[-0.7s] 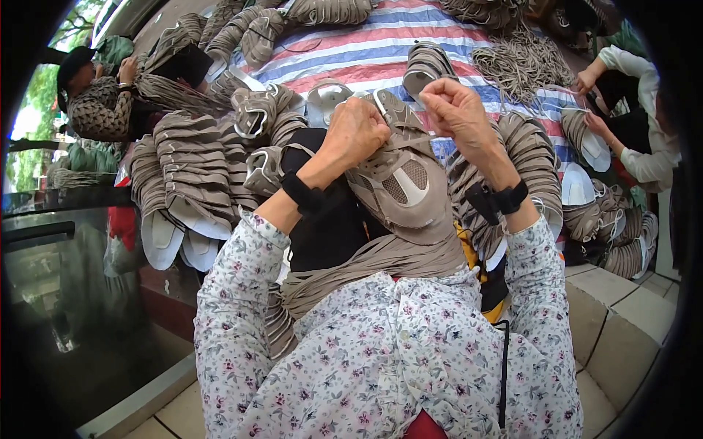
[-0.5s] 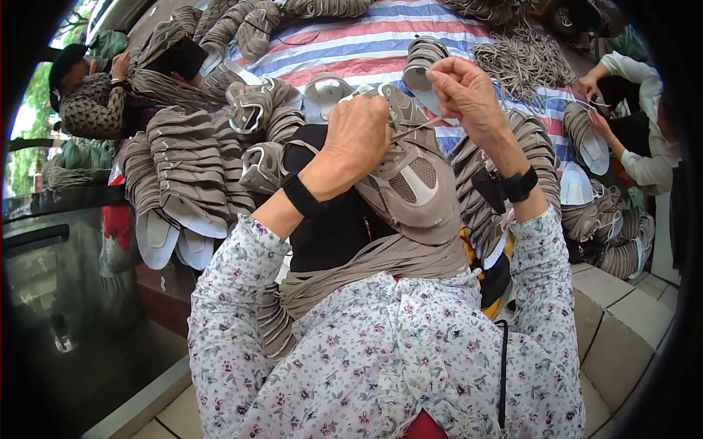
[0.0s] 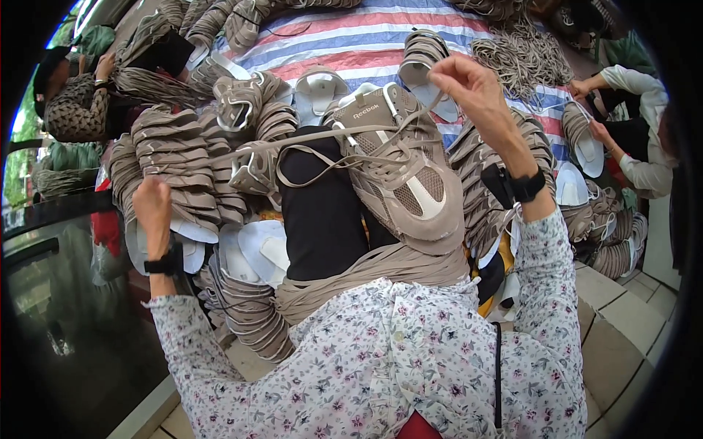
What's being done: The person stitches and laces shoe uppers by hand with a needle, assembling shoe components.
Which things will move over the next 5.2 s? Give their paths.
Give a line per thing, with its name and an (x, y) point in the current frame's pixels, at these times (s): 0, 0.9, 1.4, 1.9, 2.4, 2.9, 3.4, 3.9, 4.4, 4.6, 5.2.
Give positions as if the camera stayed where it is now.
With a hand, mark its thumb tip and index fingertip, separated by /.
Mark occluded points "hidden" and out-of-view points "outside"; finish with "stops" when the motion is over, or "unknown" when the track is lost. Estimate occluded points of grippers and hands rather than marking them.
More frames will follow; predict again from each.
flat taupe shoelace: (373, 148) (378, 148) (390, 151) (387, 151) (392, 151) (386, 154) (387, 160) (391, 163) (386, 156) (386, 154) (381, 150)
left hand: (161, 182)/(159, 181) (128, 231)/(128, 230) (373, 157)/(379, 126) (356, 148)/(352, 156) (350, 181)/(344, 179) (344, 162)/(344, 143) (355, 152)/(353, 138) (368, 155)/(359, 148) (338, 166)/(340, 161) (342, 175)/(336, 165) (303, 176)/(300, 173)
right hand: (435, 76)/(432, 75) (425, 131)/(412, 117) (407, 126)/(407, 125) (403, 117)/(399, 114) (535, 34)/(534, 26) outside (408, 149)/(407, 140) (415, 144)/(417, 143) (416, 133)/(418, 125) (422, 131)/(421, 123) (408, 137)/(401, 131)

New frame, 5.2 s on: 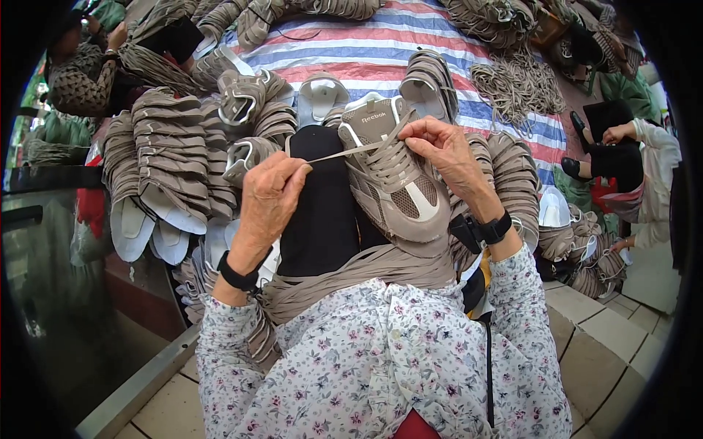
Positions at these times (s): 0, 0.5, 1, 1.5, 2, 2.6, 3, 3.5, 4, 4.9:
flat taupe shoelace: (383, 151) (383, 153) (397, 145) (381, 150) (377, 155) (383, 151) stops
left hand: (306, 169)/(303, 166) (311, 126)/(311, 114) (383, 154)/(382, 141) (329, 114)/(342, 106) (91, 192)/(94, 172) (134, 284)/(129, 273) (146, 276)/(144, 265) (163, 269)/(160, 258) (182, 255)/(180, 247) (225, 224)/(228, 215)
right hand: (409, 142)/(402, 136) (379, 140)/(364, 133) (568, 121)/(559, 105) (587, 165)/(583, 153) (519, 118)/(513, 107) (412, 132)/(412, 135) (416, 128)/(413, 128) (406, 130)/(404, 133) (413, 130)/(415, 130) (401, 133)/(398, 125)

